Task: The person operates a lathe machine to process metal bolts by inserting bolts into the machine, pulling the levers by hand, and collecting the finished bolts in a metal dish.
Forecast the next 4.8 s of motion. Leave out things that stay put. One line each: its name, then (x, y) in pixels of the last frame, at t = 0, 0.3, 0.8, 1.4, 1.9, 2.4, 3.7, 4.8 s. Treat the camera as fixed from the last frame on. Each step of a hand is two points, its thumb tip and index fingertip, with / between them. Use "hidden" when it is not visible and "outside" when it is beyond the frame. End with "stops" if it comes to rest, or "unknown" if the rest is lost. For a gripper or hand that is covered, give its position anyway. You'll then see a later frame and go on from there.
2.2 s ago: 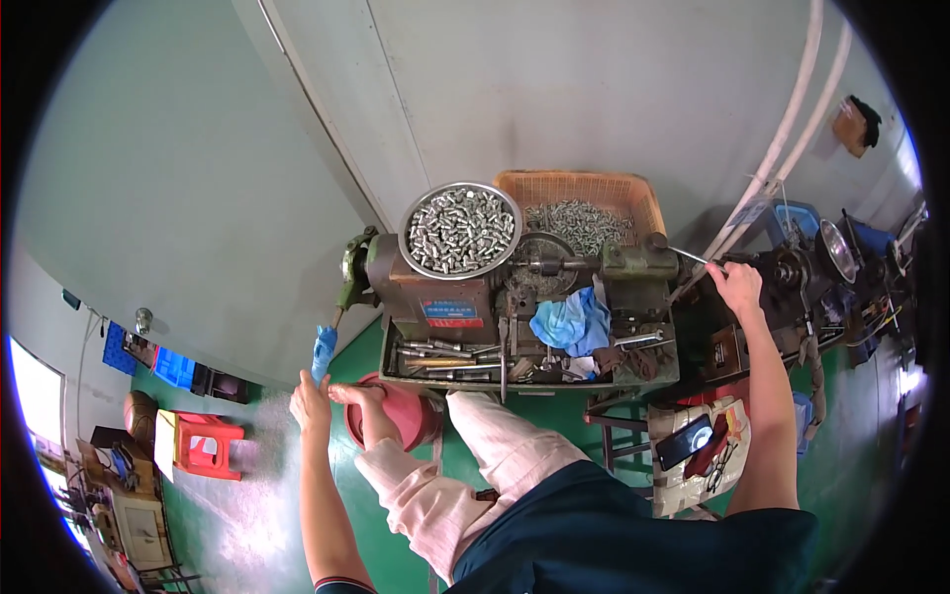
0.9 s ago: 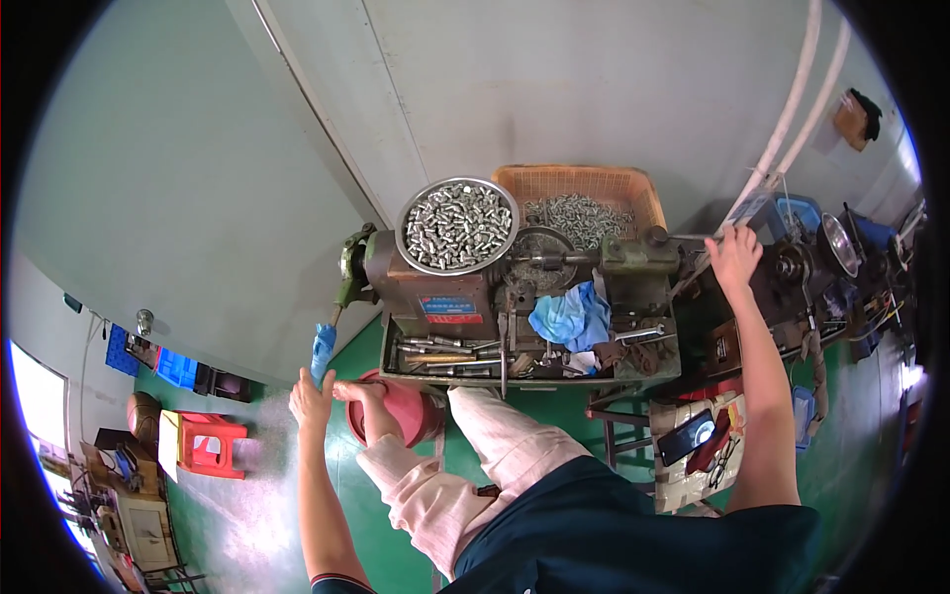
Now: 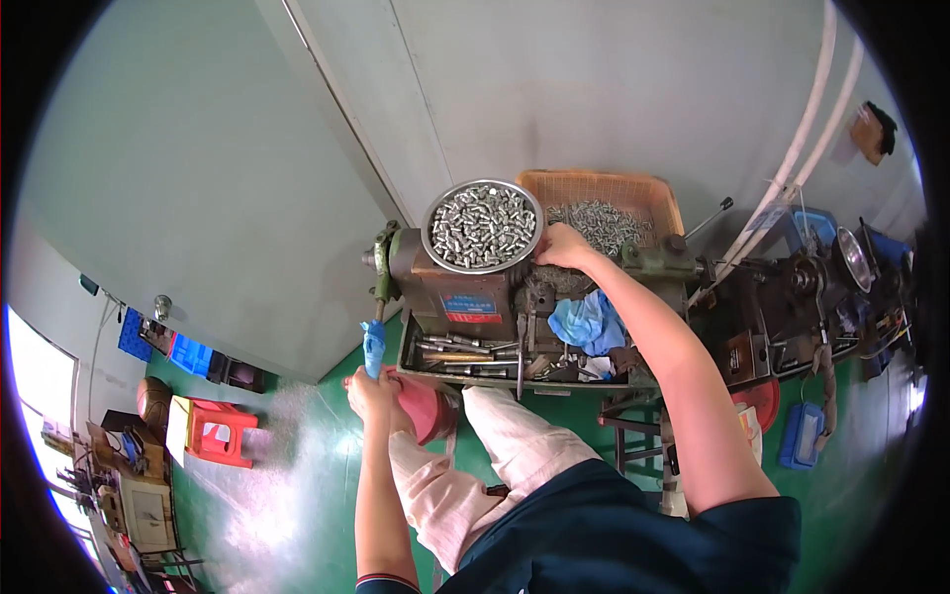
green clamp lever with blue-wrapped handle: (378, 312) (379, 311) (379, 309) (378, 310) (375, 309) (358, 309) stops
steel tailstock lever with black knob: (708, 220) (708, 220) (708, 220) (708, 220) (708, 220) (708, 220) (708, 259) (700, 211)
left hand: (383, 367)/(373, 375) (382, 367)/(372, 375) (382, 366)/(371, 374) (380, 366)/(370, 375) (371, 366)/(360, 372) (341, 367)/(333, 363) stops
right hand: (542, 259)/(540, 253) (546, 192)/(551, 191) (509, 221)/(514, 215) (540, 256)/(539, 248) (539, 259)/(539, 253) (662, 207)/(672, 206) (726, 271)/(745, 284) (541, 254)/(541, 247)

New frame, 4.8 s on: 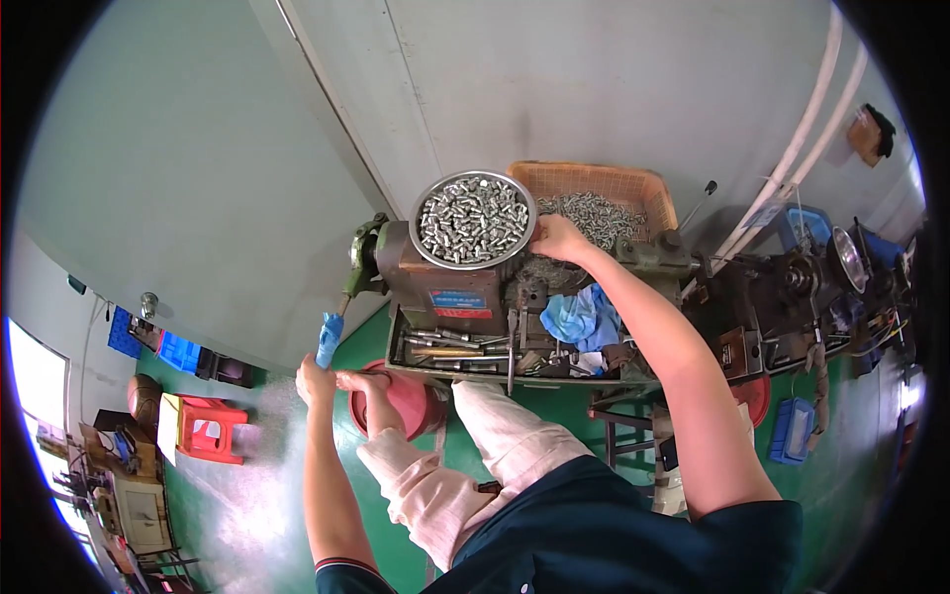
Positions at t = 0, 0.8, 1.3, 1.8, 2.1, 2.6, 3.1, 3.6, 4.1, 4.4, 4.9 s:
green clamp lever with blue-wrapped handle: (343, 306) (367, 308) (365, 307) (365, 307) (364, 308) (364, 308) (365, 308) (347, 305) stops
steel tailstock lever with black knob: (696, 208) (696, 208) (696, 208) (696, 208) (696, 208) (696, 208) (696, 208) (696, 208) (701, 222) (704, 253) (702, 256)
small silver bolt: hidden hidden hidden (492, 187) (539, 187) hidden hidden hidden hidden hidden hidden
left hand: (325, 365)/(320, 363) (369, 369)/(362, 371) (366, 369)/(358, 372) (368, 371)/(357, 373) (366, 372)/(356, 373) (367, 368)/(359, 371) (366, 367)/(358, 372) (332, 365)/(325, 363) stops
right hand: (532, 248)/(532, 241) (531, 259)/(533, 252) (528, 181)/(528, 179) (502, 192)/(498, 190) (547, 187)/(543, 178) (535, 251)/(534, 244) (530, 257)/(528, 248) (530, 246)/(529, 238) (696, 215)/(707, 216) (723, 260)/(741, 269) (720, 266)/(741, 278)

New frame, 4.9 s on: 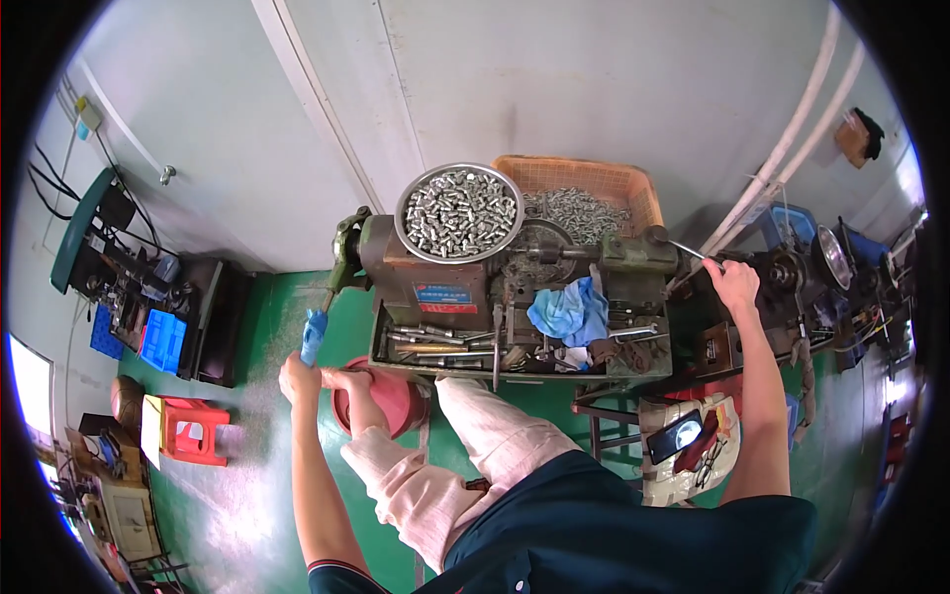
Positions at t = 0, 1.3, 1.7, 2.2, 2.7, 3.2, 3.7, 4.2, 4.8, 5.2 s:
green clamp lever with blue-wrapped handle: (327, 303) (327, 299) (328, 300) (349, 302) (348, 303) (347, 304) (347, 303) (349, 301) (333, 303) (324, 304)
steel tailstock lever with black knob: (689, 251) (681, 204) (681, 204) (681, 204) (681, 204) (681, 204) (681, 204) (681, 204) (681, 204) (690, 240)
small silver bolt: hidden hidden hidden hidden (482, 178) (499, 160) hidden hidden hidden hidden
left hand: (312, 362)/(304, 361) (311, 360)/(305, 359) (314, 363)/(306, 361) (349, 367)/(341, 369) stops
right hand: (706, 261)/(727, 274) (568, 217)/(571, 207) (517, 247)/(519, 239) (519, 250)/(518, 245) (488, 178)/(487, 170) (502, 167)/(502, 159) (516, 250)/(516, 242) (515, 252)/(516, 244) (609, 195)/(614, 193) (707, 242)/(720, 247)

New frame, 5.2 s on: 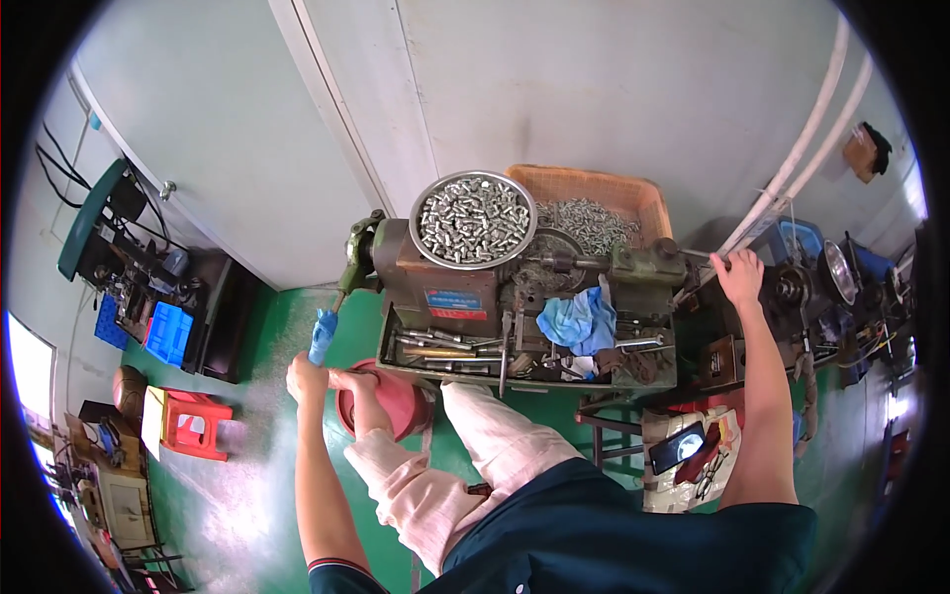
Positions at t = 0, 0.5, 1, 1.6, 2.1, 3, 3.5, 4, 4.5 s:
green clamp lever with blue-wrapped handle: (337, 303) (340, 302) (340, 302) (339, 302) (339, 301) (361, 303) stops
steel tailstock lever with black knob: (701, 254) (701, 266) (698, 266) (702, 256) (699, 221) stops
small silver bolt: hidden hidden hidden hidden hidden hidden (505, 201) (538, 244) hidden
left hand: (319, 363)/(312, 361) (321, 359)/(315, 359) (322, 361)/(316, 358) (321, 360)/(315, 358) (320, 361)/(314, 359) (358, 365)/(351, 369) (359, 364)/(352, 367) unknown
right hand: (717, 257)/(729, 262) (718, 276)/(736, 288) (716, 278)/(735, 293) (719, 264)/(736, 257) (532, 248)/(532, 242) (559, 198)/(563, 193) (512, 201)/(513, 193) (538, 248)/(539, 239) (530, 259)/(533, 250)

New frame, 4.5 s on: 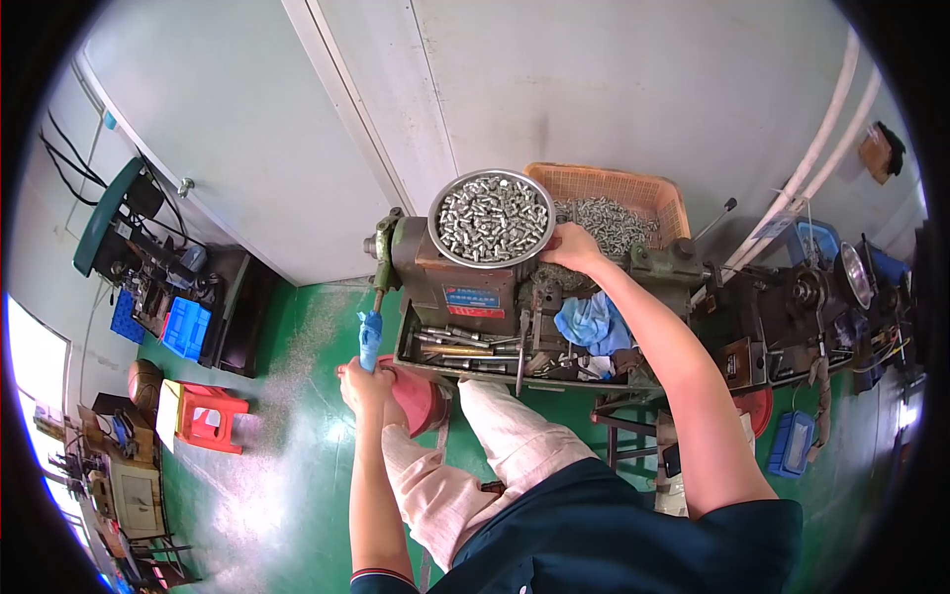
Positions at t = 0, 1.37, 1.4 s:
green clamp lever with blue-wrapped handle: (377, 301) (353, 301) (355, 300)
steel tailstock lever with black knob: (714, 221) (716, 257) (718, 259)
left hand: (376, 362)/(368, 366) (334, 360)/(329, 359) (334, 360)/(329, 359)
right hand: (546, 259)/(548, 250) (733, 257)/(747, 260) (736, 263)/(751, 268)

